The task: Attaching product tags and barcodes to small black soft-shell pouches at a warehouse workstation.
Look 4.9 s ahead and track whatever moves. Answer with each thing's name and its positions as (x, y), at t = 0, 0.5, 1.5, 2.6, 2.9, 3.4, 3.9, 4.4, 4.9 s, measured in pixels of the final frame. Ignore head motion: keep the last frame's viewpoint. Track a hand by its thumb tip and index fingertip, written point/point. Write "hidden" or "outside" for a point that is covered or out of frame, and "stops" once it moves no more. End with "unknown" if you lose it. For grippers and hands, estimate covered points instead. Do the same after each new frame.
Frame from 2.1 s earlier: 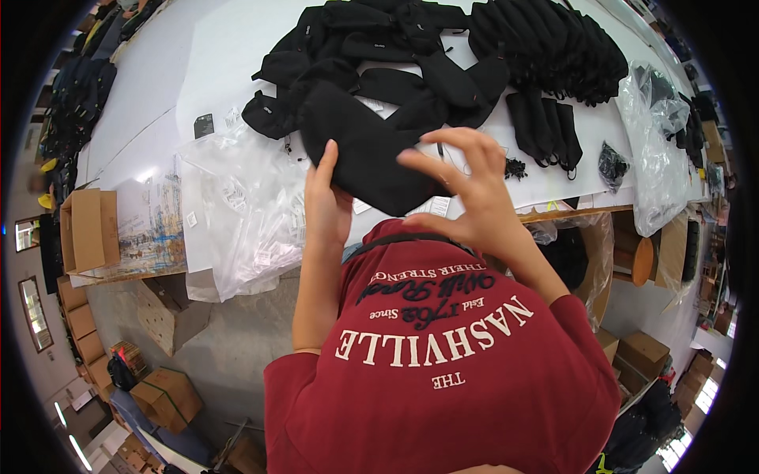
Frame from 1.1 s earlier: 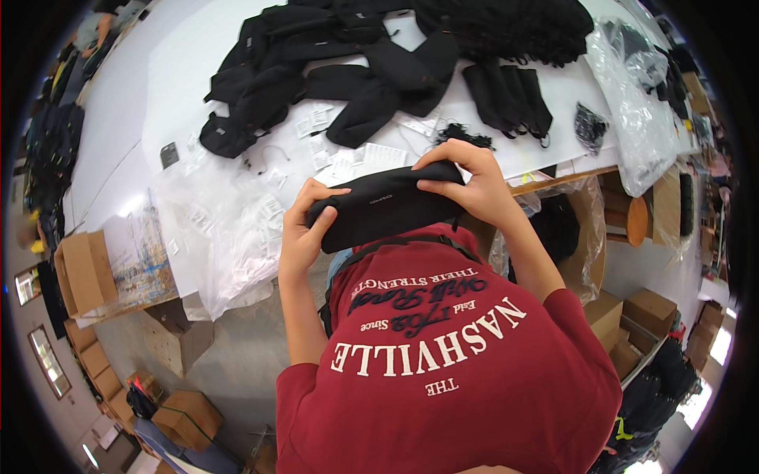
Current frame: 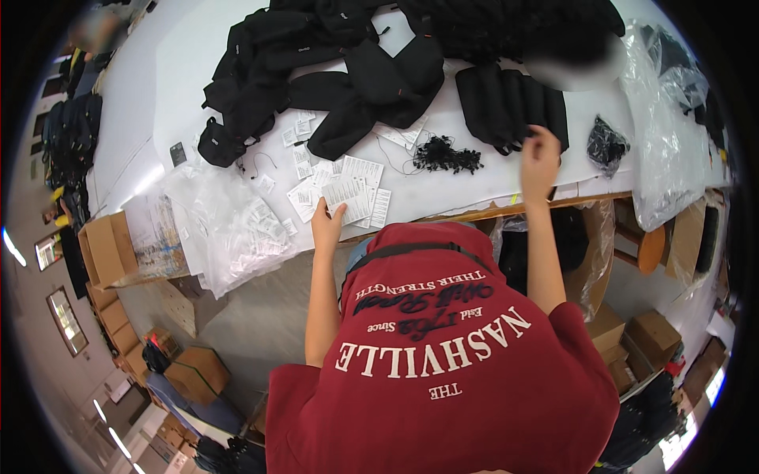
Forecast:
black soft-shell pouch: (376, 73) (376, 73) (376, 73) (376, 73) (376, 73) (376, 73) (376, 73) (375, 72) (386, 107)
black and white folded hang tag: (344, 198) (334, 197) (325, 243) (322, 241) (311, 243) (317, 250) (339, 262) (418, 176) (469, 179)
thin black tag string: hidden hidden hidden (322, 221) (315, 224) (320, 242) (342, 242) (425, 180) (448, 161)
left hand: (345, 209)/(331, 200) (325, 208)/(326, 192) (322, 226)/(307, 207) (320, 235)/(314, 221) (321, 242)/(310, 225) (317, 246)/(312, 239) (339, 243)/(341, 239) (400, 112)/(400, 94) (399, 150)/(397, 141)
right hand: (527, 144)/(531, 128) (391, 142)/(400, 136) (328, 224)/(329, 222) (329, 231)/(333, 227) (322, 233)/(327, 229) (330, 251)/(325, 243) (350, 249)/(347, 245) (427, 190)/(432, 189) (456, 166)/(456, 163)

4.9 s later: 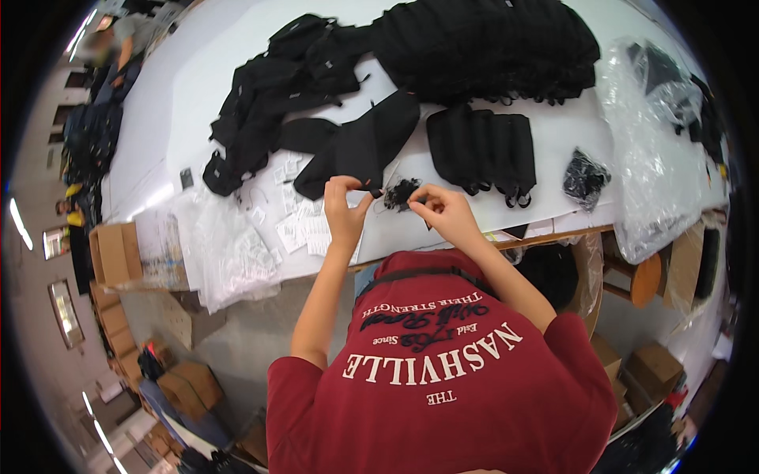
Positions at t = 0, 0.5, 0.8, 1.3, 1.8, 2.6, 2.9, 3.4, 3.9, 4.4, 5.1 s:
black soft-shell pouch: (357, 154) (367, 190) (373, 187) (377, 196) (389, 204) (390, 209) (389, 212) (389, 215) stops
black and white folded hang tag: (427, 220) (418, 219) (412, 218) (402, 216) (409, 218) (412, 216) (411, 216) (412, 215) hidden hidden (419, 225)
thin black tag string: (407, 204) (384, 230) (395, 230) (397, 233) (415, 228) (415, 226) (415, 226) (416, 227) (416, 230) (420, 232) (424, 234)
left hand: (367, 194)/(363, 186) (378, 232)/(375, 226) (389, 231)/(387, 224) (363, 237)/(364, 234) (411, 234)/(408, 234) (413, 235)/(409, 236) (412, 236)/(409, 239) (412, 238)/(408, 240) (414, 235)/(411, 235) (418, 239)/(414, 241) (419, 239)/(415, 243)
right hand: (414, 209)/(415, 206) (393, 236)/(391, 230) (401, 232)/(400, 225) (413, 224)/(412, 218) (421, 223)/(417, 223) (422, 221)/(417, 221) (423, 221)/(418, 220) (425, 221)/(418, 222) (421, 233)/(416, 234) (426, 233)/(426, 232) (430, 230)/(432, 233)

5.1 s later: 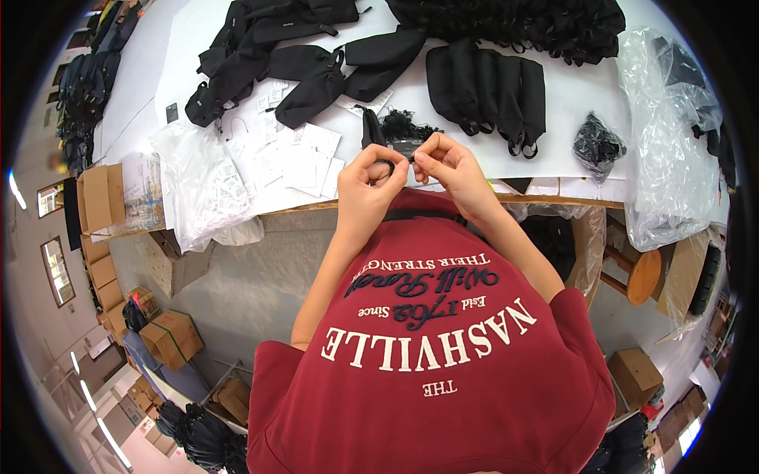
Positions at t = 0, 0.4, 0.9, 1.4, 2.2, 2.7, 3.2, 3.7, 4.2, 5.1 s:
black soft-shell pouch: (372, 130) (375, 132) (380, 154) (396, 149) (401, 149) (401, 176) (439, 182) (448, 180) (462, 190) (447, 159)
black and white folded hang tag: (404, 148) (407, 155) (435, 166) (457, 150) (468, 151) (529, 121) (545, 98) (531, 96) hidden hidden
thin black tag string: (410, 159) (412, 163) (436, 152) (449, 147) hidden hidden (515, 136) (513, 148) hidden hidden
left hand: (404, 165)/(398, 169) (403, 171)/(399, 171) (366, 155)/(366, 144) (378, 154)/(377, 144) (381, 172)/(380, 164) (390, 188)/(387, 177) (431, 196)/(429, 180) (433, 190)/(431, 178) (447, 189)/(444, 177) (299, 111)/(298, 108)
right hand: (417, 155)/(420, 160) (418, 159)/(423, 164) (452, 147)/(454, 155) (461, 148)/(459, 153) (461, 152)/(472, 140) (531, 122)/(535, 112) (545, 97)/(538, 92) (541, 93)/(534, 114) (471, 177)/(480, 174) (468, 184)/(475, 170)

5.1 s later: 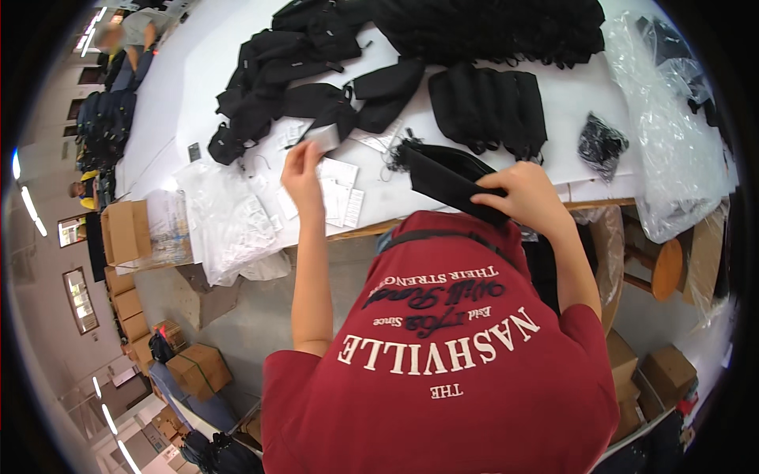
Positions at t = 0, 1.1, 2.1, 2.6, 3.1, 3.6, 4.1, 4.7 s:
black soft-shell pouch: (457, 180) (386, 157) (385, 148) (405, 155) (422, 207) (583, 103) (549, 105) (549, 105)
left hand: (316, 147)/(315, 145) (384, 158)/(388, 140) (364, 132)/(383, 124) (373, 142)/(396, 134) (379, 204)/(373, 183) (331, 219)/(322, 208) (345, 212)/(320, 197) (342, 206)/(335, 201)
right hand: (479, 201)/(484, 187) (468, 165)/(460, 162) (444, 209)/(447, 199) (444, 205)/(420, 163) (464, 198)/(450, 169) (590, 137)/(604, 120) (494, 131)/(491, 120) (396, 166)/(397, 162)

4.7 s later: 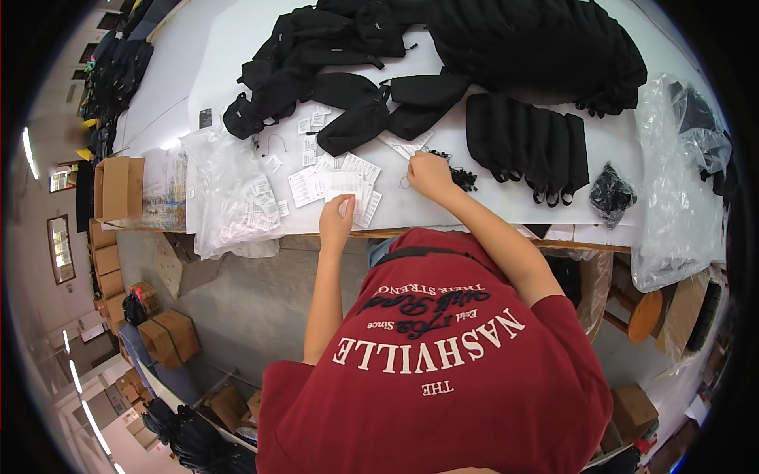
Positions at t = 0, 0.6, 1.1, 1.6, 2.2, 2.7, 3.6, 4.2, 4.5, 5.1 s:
black soft-shell pouch: (351, 128) (351, 128) (351, 128) (351, 128) (351, 128) (351, 128) (351, 128) (351, 128) (341, 137) (390, 168)
black and white folded hang tag: (342, 190) (325, 188) (367, 186) (413, 204) (418, 208) (415, 202) (461, 178) (485, 182) (474, 208) (455, 215)
thin black tag string: hidden (460, 143) (461, 166) (434, 184) (438, 186) (435, 184) (455, 179) (476, 163) (463, 181) (432, 191)
left hand: (354, 202)/(348, 196) (333, 199)/(321, 202) (379, 193)/(370, 181) (420, 201)/(414, 191) (424, 202)/(420, 199) (422, 200)/(418, 195) (439, 133)/(439, 140) (462, 125)/(455, 113) (386, 113)/(377, 105) (402, 194)/(405, 183)
right hand: (415, 173)/(417, 169) (464, 144)/(472, 145) (469, 165)/(468, 166) (436, 196)/(441, 192) (441, 192)/(447, 186) (441, 193)/(445, 187) (455, 187)/(456, 190) (478, 168)/(479, 171) (472, 184)/(473, 185) (441, 194)/(442, 191)

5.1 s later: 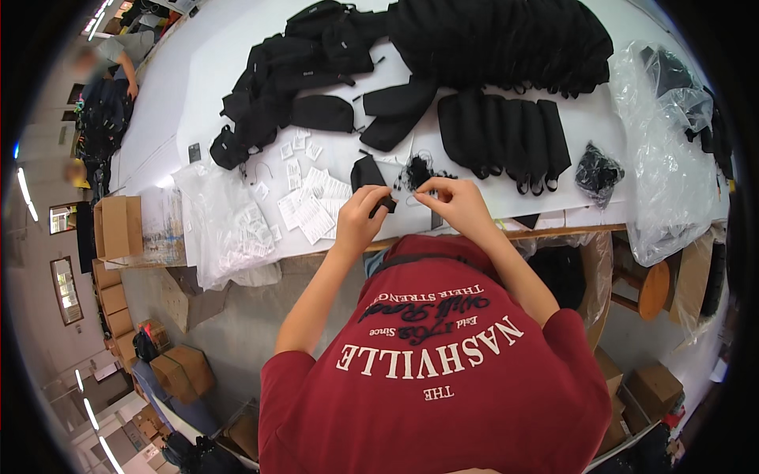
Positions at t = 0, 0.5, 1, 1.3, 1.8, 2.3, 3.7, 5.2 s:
black soft-shell pouch: (369, 180) (380, 197) (395, 201) (397, 190) (397, 193) (411, 201) (358, 267) (385, 239)
black and white folded hang tag: (436, 217) (410, 208) (418, 211) (416, 204) (413, 219) (424, 194) (403, 206) hidden
thin black tag string: (413, 197) (398, 221) (407, 215) (417, 224) (417, 232) (427, 244) (430, 233) hidden
left hand: (385, 204)/(385, 193) (389, 225)/(387, 219) (374, 215)/(370, 199) (406, 225)/(398, 186) (416, 236)/(410, 202) (420, 230)/(423, 216) (337, 280)/(335, 268) (378, 253)/(387, 248)
right hand: (421, 199)/(422, 196) (402, 225)/(400, 220) (432, 204)/(432, 202) (431, 215)/(425, 205) (421, 232)/(420, 220) (436, 240)/(434, 227) (459, 220)/(457, 202) (419, 256)/(414, 250)

